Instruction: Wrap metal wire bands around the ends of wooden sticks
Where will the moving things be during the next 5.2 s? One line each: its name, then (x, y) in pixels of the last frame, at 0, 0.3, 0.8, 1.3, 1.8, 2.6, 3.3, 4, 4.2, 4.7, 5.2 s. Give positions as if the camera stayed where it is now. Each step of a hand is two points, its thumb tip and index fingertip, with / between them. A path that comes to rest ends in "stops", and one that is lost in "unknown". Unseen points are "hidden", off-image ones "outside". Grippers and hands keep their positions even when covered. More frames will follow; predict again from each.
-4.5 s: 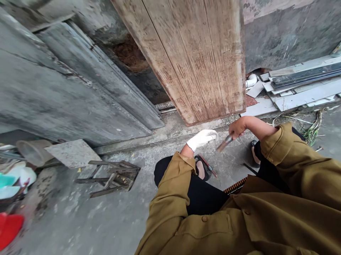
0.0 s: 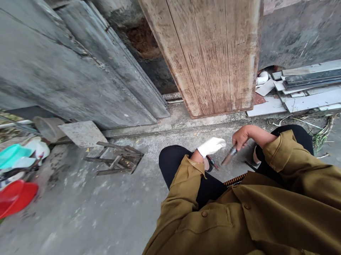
wooden stick with metal wire band: (232, 152) (228, 126) (231, 152) (227, 130) (228, 119) (228, 117) (227, 129) (228, 125) (229, 117) (230, 116) (231, 149)
right hand: (238, 153)/(241, 149) (230, 129)/(235, 131) (236, 152)/(238, 149) (229, 133)/(232, 133) (227, 123)/(229, 126) (226, 122)/(231, 124) (229, 133)/(231, 135) (230, 130)/(233, 131) (229, 122)/(232, 123) (231, 120)/(233, 123) (238, 151)/(240, 147)

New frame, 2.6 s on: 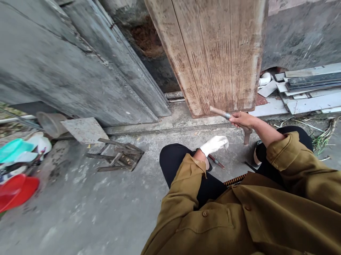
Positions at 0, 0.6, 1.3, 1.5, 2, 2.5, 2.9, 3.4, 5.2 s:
wooden stick with metal wire band: (230, 117) (228, 129) (229, 125) (231, 117) (232, 115) (232, 149) (230, 119) (232, 132) (230, 127)
left hand: (230, 140)/(230, 141) (226, 135)/(225, 141) (225, 138)/(224, 143) (226, 140)/(225, 147) (226, 138)/(227, 144) (225, 140)/(224, 146) (228, 140)/(227, 146) (227, 138)/(227, 142) unknown
right hand: (228, 121)/(232, 123) (230, 133)/(232, 134) (231, 130)/(234, 131) (230, 122)/(233, 123) (233, 120)/(234, 123) (238, 151)/(241, 147) (229, 123)/(232, 124) (237, 135)/(237, 135) (232, 131)/(235, 133)

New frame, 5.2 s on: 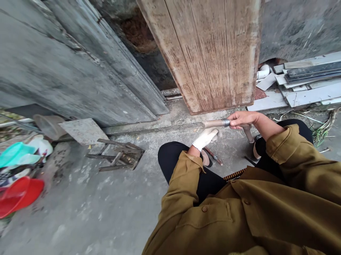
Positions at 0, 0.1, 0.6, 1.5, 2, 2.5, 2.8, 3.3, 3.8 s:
wooden stick with metal wire band: (228, 123) (226, 115) (226, 134) (228, 132) (227, 112) (226, 125) (228, 121) (228, 111) (228, 135)
right hand: (230, 127)/(233, 129) (226, 118)/(230, 122) (232, 137)/(234, 135) (232, 136)/(236, 134) (227, 114)/(232, 117) (230, 131)/(233, 132) (229, 126)/(233, 125) (227, 114)/(230, 117) (234, 139)/(236, 138)

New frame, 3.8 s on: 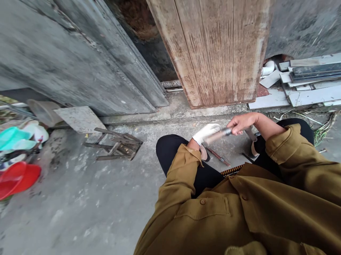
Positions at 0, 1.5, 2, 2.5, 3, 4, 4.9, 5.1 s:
wooden stick with metal wire band: (228, 131) (226, 139) (228, 112) (225, 122) (229, 139) (229, 115) (229, 115) (230, 141)
right hand: (234, 135)/(235, 134) (232, 140)/(236, 138) (226, 117)/(231, 118) (227, 127)/(230, 129) (232, 141)/(238, 138) (231, 118)/(231, 122) (228, 119)/(232, 120) (234, 142)/(238, 138)

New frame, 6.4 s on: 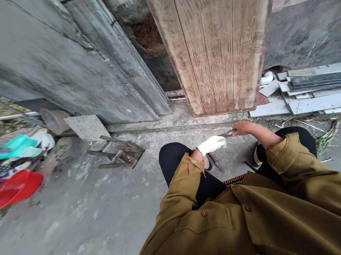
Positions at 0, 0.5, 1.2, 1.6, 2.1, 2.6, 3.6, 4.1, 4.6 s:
wooden stick with metal wire band: (230, 133) (231, 116) (223, 112) (223, 125) (228, 116) (227, 110) (229, 107) (227, 139) (231, 136)
left hand: (228, 144)/(224, 147) (227, 141)/(226, 146) (220, 128)/(219, 133) (224, 133)/(221, 137) (217, 120)/(222, 124) (219, 121)/(222, 123) (225, 131)/(225, 135) (222, 132)/(221, 135) (220, 131)/(219, 135)
right hand: (233, 138)/(237, 136) (228, 119)/(232, 122) (222, 114)/(229, 117) (228, 127)/(230, 125) (230, 117)/(228, 123) (227, 110)/(226, 115) (227, 109)/(232, 113) (234, 139)/(235, 139) (238, 137)/(238, 135)

